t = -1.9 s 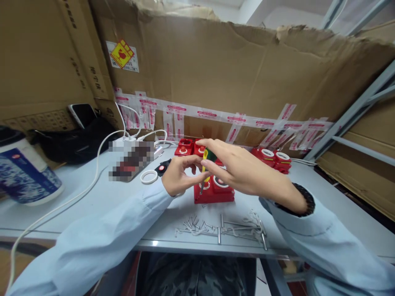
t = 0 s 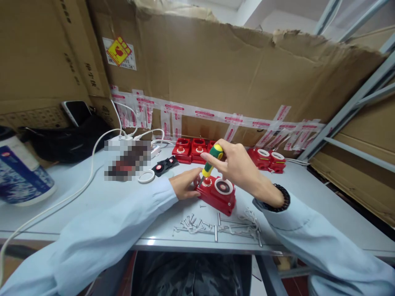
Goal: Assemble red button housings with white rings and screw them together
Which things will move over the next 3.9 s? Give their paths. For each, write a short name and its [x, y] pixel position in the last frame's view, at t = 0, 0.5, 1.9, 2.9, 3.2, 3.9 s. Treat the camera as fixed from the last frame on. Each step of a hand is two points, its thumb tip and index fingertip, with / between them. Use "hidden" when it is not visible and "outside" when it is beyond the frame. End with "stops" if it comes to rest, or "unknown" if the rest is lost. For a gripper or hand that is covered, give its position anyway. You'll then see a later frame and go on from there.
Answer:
green and yellow screwdriver: [210, 164] [212, 163] [210, 161] [261, 185] [231, 211] [241, 217]
red button housing with white ring: [217, 193] [218, 191] [219, 189] [208, 182] stops
left hand: [201, 197]/[208, 179] [199, 194]/[196, 195] [202, 185]/[199, 174] [202, 193]/[204, 170] stops
right hand: [204, 154]/[216, 158] [210, 153]/[215, 153] [203, 154]/[211, 155] [247, 192]/[251, 192] [230, 222]/[231, 219] [247, 229]/[242, 227]

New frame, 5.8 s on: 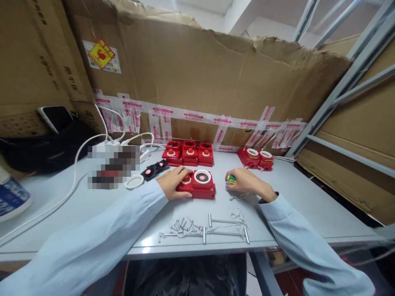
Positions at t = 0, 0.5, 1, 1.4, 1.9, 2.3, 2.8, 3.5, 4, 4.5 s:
left hand: [191, 194]/[193, 173] [192, 194]/[195, 170] [212, 182]/[215, 180] [212, 181]/[213, 175] [211, 179]/[211, 179] [210, 178]/[213, 172] [210, 181]/[210, 179] [209, 182]/[211, 180] [208, 188]/[209, 188] [211, 183]/[213, 181]
right hand: [230, 186]/[229, 183] [227, 180]/[225, 181] [216, 182]/[215, 182] [214, 182]/[214, 181] [213, 183]/[212, 179] [215, 180]/[213, 178] [215, 182]/[213, 178] [214, 187]/[211, 184] [219, 184]/[213, 183] [217, 185]/[212, 186]

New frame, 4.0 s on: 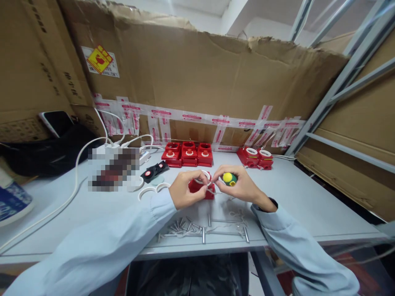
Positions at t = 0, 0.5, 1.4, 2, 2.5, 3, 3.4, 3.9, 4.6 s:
green and yellow screwdriver: [229, 178] [226, 185] [242, 168] [237, 167] [230, 171] [239, 175] [245, 174] [241, 173] [238, 175]
red button housing with white ring: [199, 187] [199, 187] [199, 187] [199, 187] [199, 187] [198, 184] [196, 179] [195, 172] [196, 175]
left hand: [207, 187]/[207, 188] [210, 183]/[212, 181] [207, 178]/[205, 178] [207, 175]/[205, 176] [202, 174]/[200, 176] [204, 191]/[205, 167] [198, 191]/[199, 167] [197, 184]/[195, 159] [199, 187]/[197, 162]
right hand: [217, 183]/[211, 183] [215, 185]/[210, 185] [259, 147]/[254, 158] [255, 152]/[250, 161] [233, 169]/[232, 167] [242, 176]/[239, 174] [247, 175]/[244, 174] [243, 173]/[241, 173] [240, 176]/[240, 175]

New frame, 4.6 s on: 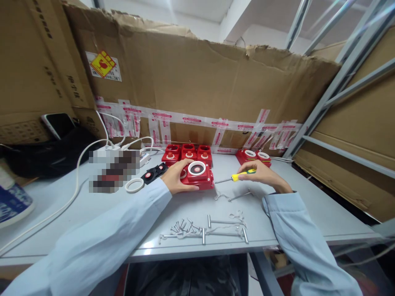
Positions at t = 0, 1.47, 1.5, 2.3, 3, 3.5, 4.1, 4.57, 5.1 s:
green and yellow screwdriver: [237, 177] [232, 185] [232, 185] [233, 193] stops
red button housing with white ring: [196, 176] [196, 184] stops
left hand: [198, 188]/[196, 164] [200, 195]/[210, 193] stops
right hand: [239, 177]/[239, 176] [237, 189]/[238, 181] [238, 190]/[238, 181] [239, 200]/[242, 188] [239, 200]/[241, 193] [239, 189]/[245, 199] [239, 200]/[240, 192] [236, 194]/[238, 195] [234, 199]/[236, 200]

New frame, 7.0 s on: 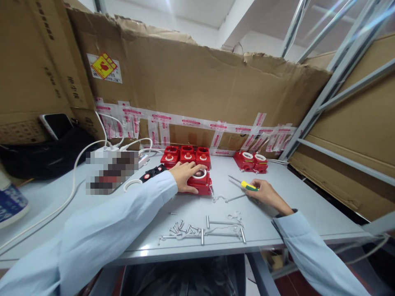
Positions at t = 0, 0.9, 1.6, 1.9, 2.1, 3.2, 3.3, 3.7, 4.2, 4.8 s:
green and yellow screwdriver: [245, 185] [232, 186] [238, 175] [241, 173] [232, 174] [235, 156] [233, 155] [232, 154] [235, 152] [228, 177]
red button housing with white ring: [195, 181] [204, 184] [214, 186] [216, 186] [218, 186] [232, 163] [231, 162] [231, 161] stops
small metal hammer with string: [236, 198] [228, 200] hidden hidden hidden hidden hidden hidden hidden hidden
left hand: [196, 192]/[206, 168] [207, 196]/[212, 170] [212, 196]/[226, 174] [213, 197]/[229, 177] [211, 196]/[225, 171] [178, 172]/[182, 156] [176, 172]/[180, 157] [173, 175]/[178, 161] [171, 174]/[176, 163] [174, 178]/[176, 171]
right hand: [247, 192]/[251, 190] [235, 197]/[235, 191] [233, 185]/[237, 182] [230, 185]/[235, 178] [222, 187]/[229, 177] [231, 161]/[239, 159] [231, 160]/[238, 157] [229, 157]/[237, 155] [232, 154]/[238, 155] [229, 181]/[234, 179]

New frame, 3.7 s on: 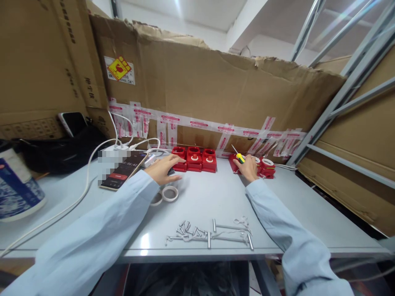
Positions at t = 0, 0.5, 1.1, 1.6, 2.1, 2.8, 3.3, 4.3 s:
green and yellow screwdriver: [239, 157] [243, 155] [235, 181] hidden hidden [251, 188] hidden hidden
red button housing without ring: [209, 160] [209, 160] [209, 160] [209, 160] [212, 164] [213, 182] [214, 182] [212, 196]
left hand: [181, 176]/[186, 162] [179, 174]/[183, 164] [180, 179]/[182, 172] [181, 178]/[183, 172] [180, 179]/[183, 173] [188, 188]/[191, 180] [186, 186]/[189, 179] [193, 197]/[196, 180]
right hand: [236, 160]/[244, 158] [239, 157]/[245, 158] [235, 185]/[240, 183] [219, 172]/[220, 162] [209, 168]/[214, 158] [209, 190]/[215, 177] [215, 179]/[217, 163] [220, 195]/[213, 175]

